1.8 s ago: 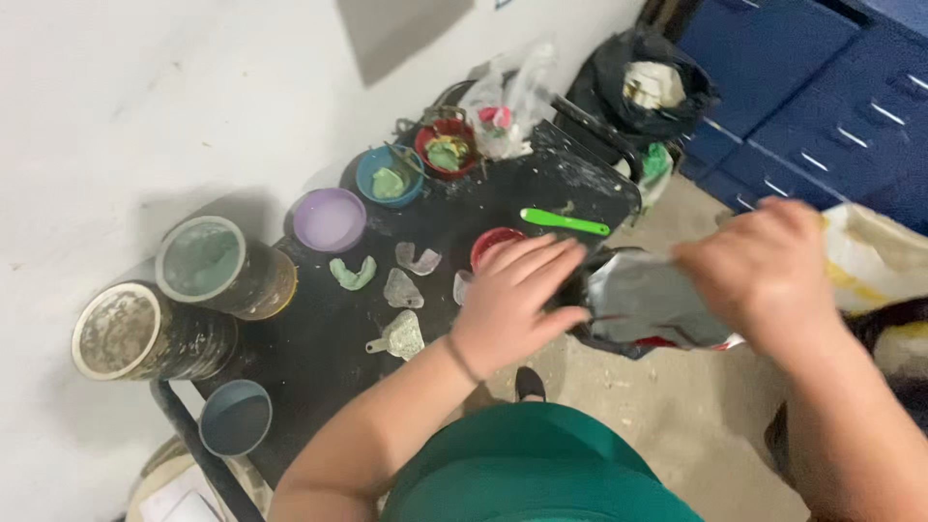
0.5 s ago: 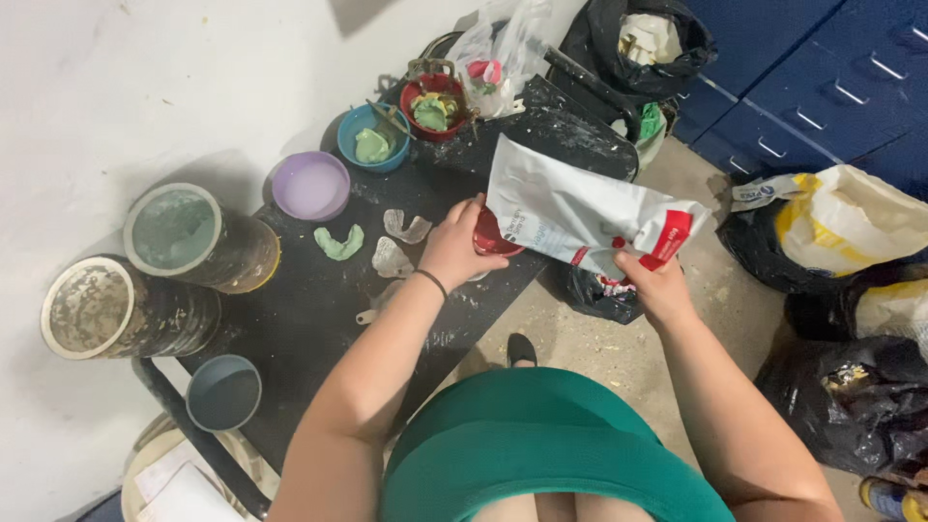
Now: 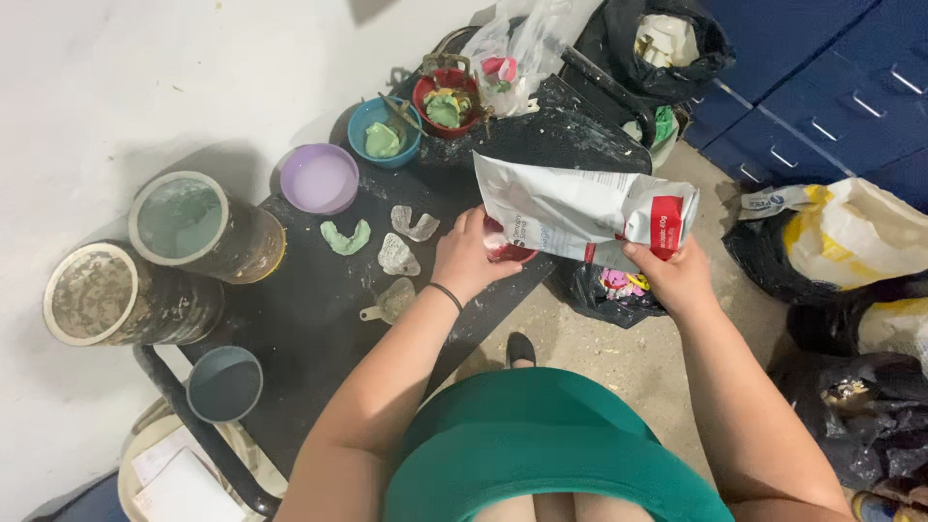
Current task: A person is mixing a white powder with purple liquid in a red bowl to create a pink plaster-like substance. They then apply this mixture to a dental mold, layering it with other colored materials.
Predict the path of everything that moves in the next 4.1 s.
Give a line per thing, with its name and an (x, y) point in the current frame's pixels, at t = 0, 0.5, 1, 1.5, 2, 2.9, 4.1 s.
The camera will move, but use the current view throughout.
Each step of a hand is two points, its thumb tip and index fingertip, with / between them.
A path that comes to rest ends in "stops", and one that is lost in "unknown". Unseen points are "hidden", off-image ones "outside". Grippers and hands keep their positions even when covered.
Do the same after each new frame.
white and red powder pouch: (580, 212) (585, 212) (588, 214) (582, 215) (580, 219) (585, 218) (623, 182)
right hand: (631, 245)/(649, 232) (631, 251)/(648, 231) (631, 260)/(643, 240) (621, 265)/(637, 241) (620, 265)/(638, 241) (618, 266)/(635, 241) (656, 240)/(619, 248)

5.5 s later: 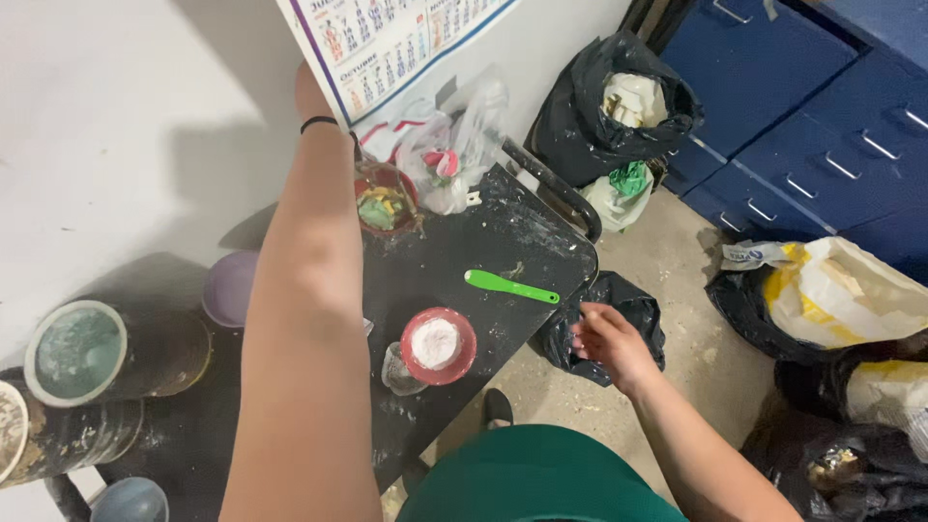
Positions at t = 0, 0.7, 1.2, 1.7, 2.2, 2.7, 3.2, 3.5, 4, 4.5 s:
red mixing bowl: (438, 345) (438, 356) (285, 464) (261, 476) (316, 433) (366, 417) (370, 412) stops
purple bowl: (229, 289) (229, 289) (229, 289) (249, 292) (334, 409) (394, 429) (390, 431) (388, 430) (380, 436) (379, 436)
left hand: (381, 48)/(356, 12) (358, 394)/(345, 366) (237, 514)/(247, 468) outside/(218, 479) (242, 481)/(282, 426) (310, 444)/(336, 402) (317, 438)/(341, 394) (319, 431)/(348, 392) (323, 430)/(350, 395) (321, 429)/(350, 400)
right hand: (591, 313)/(584, 306) (459, 348)/(453, 345) (293, 332)/(281, 295) (288, 318)/(295, 302) (393, 432)/(405, 408) (448, 446)/(464, 432) stops

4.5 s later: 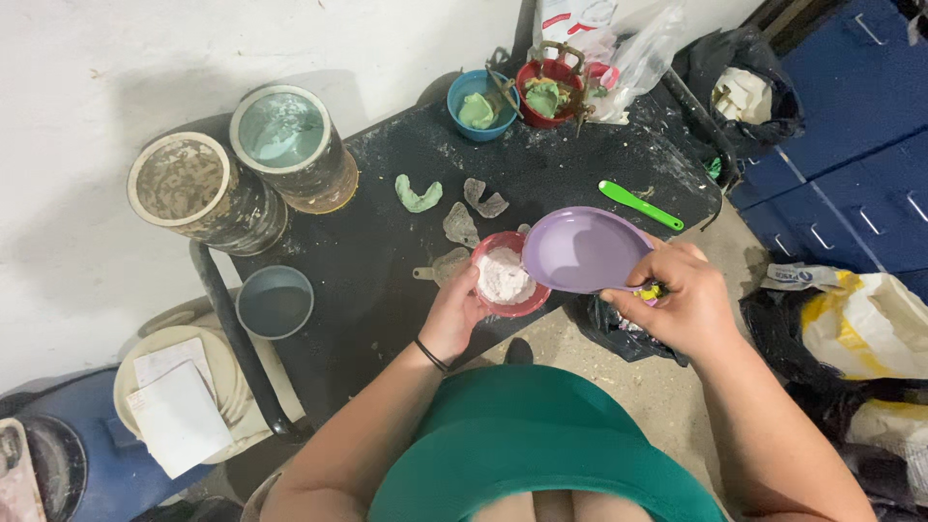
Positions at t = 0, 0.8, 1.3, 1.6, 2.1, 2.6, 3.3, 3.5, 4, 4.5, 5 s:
red mixing bowl: (510, 274) (466, 313) (469, 310) (477, 294) (514, 266) (518, 277) (510, 284) (507, 280) (509, 281) (507, 279) (512, 285)
purple bowl: (587, 249) (505, 171) (547, 162) stops
green spatula: (641, 206) (641, 206) (641, 206) (625, 196) (556, 243) (524, 264) (525, 270) (514, 290) (530, 271) (514, 295) (527, 268)
left hand: (478, 263)/(493, 254) (438, 303)/(452, 283) (436, 308)/(461, 284) (437, 289)/(468, 269) (474, 257)/(490, 242) (466, 258)/(491, 247) (473, 253)/(509, 245) stops
right hand: (608, 294)/(632, 287) (515, 210)/(530, 200) (547, 200)/(561, 196) (638, 212)/(650, 193) (593, 245)/(581, 233) (568, 257)/(572, 267) (562, 261)/(566, 275) (552, 279)/(552, 292) (569, 264)/(571, 277) (549, 283)/(549, 295) (563, 261)/(566, 274)

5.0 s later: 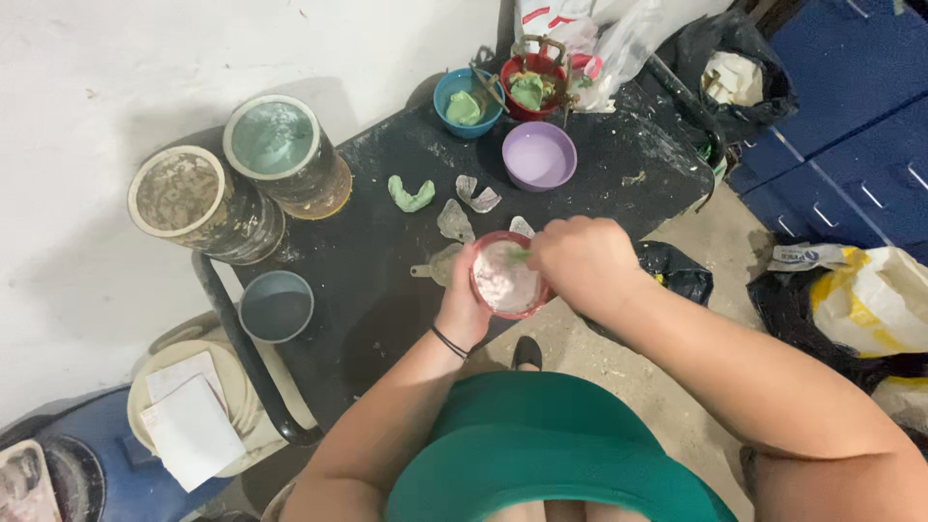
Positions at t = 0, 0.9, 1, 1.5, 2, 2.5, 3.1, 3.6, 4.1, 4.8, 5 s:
red mixing bowl: (508, 276) (499, 269) (502, 272) (509, 271) (511, 267) (512, 268) (522, 278) (516, 258) (505, 248) (500, 257) (512, 259)
green spatula: (519, 255) (514, 283) (508, 270) (518, 249) (534, 241) (547, 248) (560, 253) (537, 261) (524, 302) (535, 257) (537, 241)
left hand: (470, 241)/(504, 237) (462, 233)/(492, 234) (477, 236)/(508, 237) (486, 240)/(511, 226) (489, 246)/(499, 223) (489, 251)/(497, 223) (511, 261)/(516, 234) (496, 243)/(491, 214) (486, 238)/(480, 205) (487, 248)/(486, 214) (513, 231)/(512, 208)
right hand: (555, 246)/(558, 260) (557, 270)/(557, 287) (538, 275)/(541, 285) (539, 250)/(557, 253) (555, 244)/(569, 243) (559, 253)/(579, 259) (574, 260)/(580, 251) (543, 277)/(551, 267) (523, 325)/(501, 295) (547, 261)/(549, 257) (562, 242)/(555, 228)

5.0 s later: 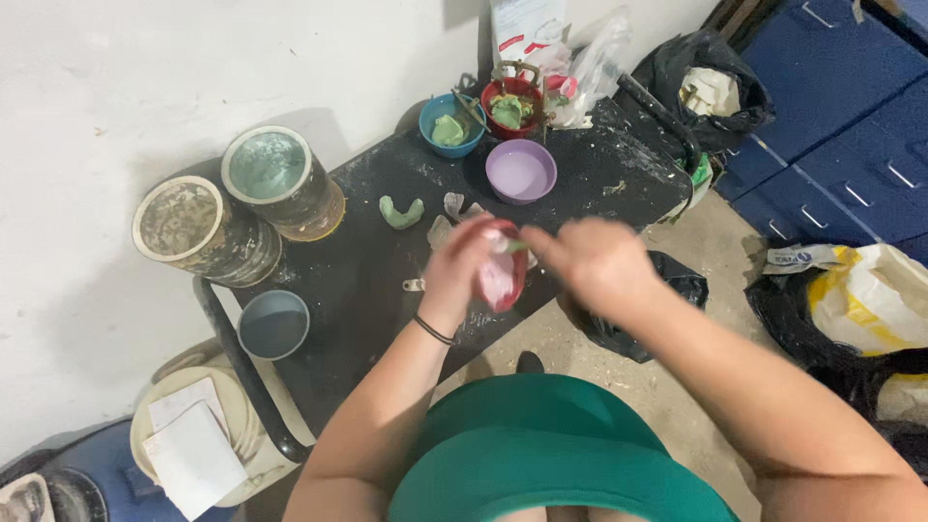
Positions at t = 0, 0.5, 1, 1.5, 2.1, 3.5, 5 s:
red mixing bowl: (497, 265) (521, 271) (487, 246) (489, 240) (500, 252) (483, 237) (500, 249)
green spatula: (516, 245) (534, 232) (504, 289) (499, 296) (533, 227) (501, 286) (538, 210)
left hand: (495, 238)/(495, 218) (508, 244)/(510, 235) (463, 265)/(455, 215) (475, 229)/(466, 204) (498, 245)/(489, 203) (470, 244)/(452, 209) (509, 239)/(502, 202)
right hand: (541, 246)/(534, 233) (558, 232)/(542, 217) (513, 295)/(499, 307) (494, 313)/(486, 283) (552, 241)/(540, 219) (509, 289)/(495, 296) (558, 214)/(548, 201)

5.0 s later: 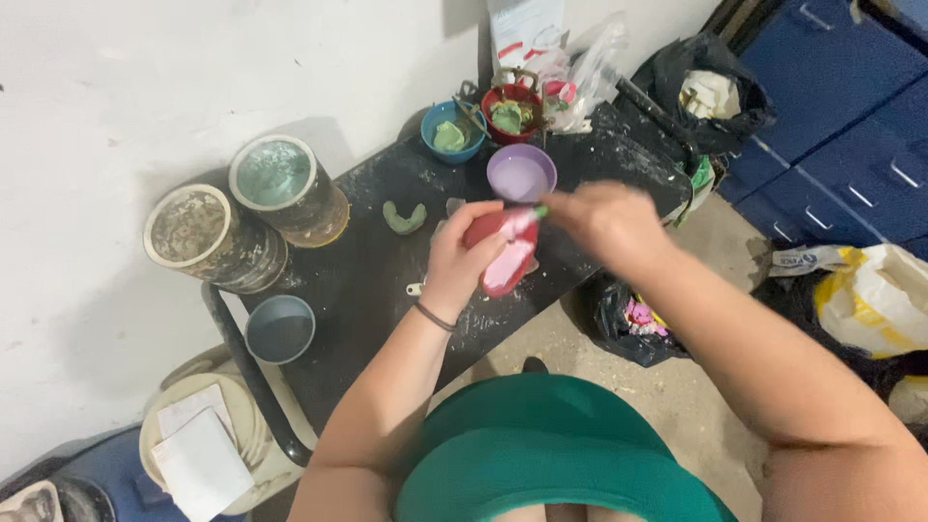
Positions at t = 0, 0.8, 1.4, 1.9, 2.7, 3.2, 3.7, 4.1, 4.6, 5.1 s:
red mixing bowl: (502, 251) (480, 244) (489, 250) (484, 247) (538, 257) (511, 252) (519, 250) stops
green spatula: (538, 212) (496, 287) (552, 267) (543, 280) (572, 214) (542, 245) (507, 261) (527, 261) (534, 234) (564, 224)
left hand: (510, 240)/(503, 205) (466, 239)/(447, 214) (451, 214)/(462, 220) (464, 218)/(464, 212) (521, 271)/(521, 221) (490, 239)/(501, 207) (499, 224)/(511, 205) (506, 234)/(508, 207) (522, 233)/(517, 204) (524, 241)/(518, 209)
right hand: (557, 216)/(548, 203) (502, 295)/(493, 305) (588, 276)/(564, 260) (560, 291)/(553, 295) (570, 223)/(570, 216) (574, 251)/(564, 242) (544, 293)/(533, 277) (562, 279)/(548, 266) (582, 263)/(564, 238) (595, 233)/(585, 220)

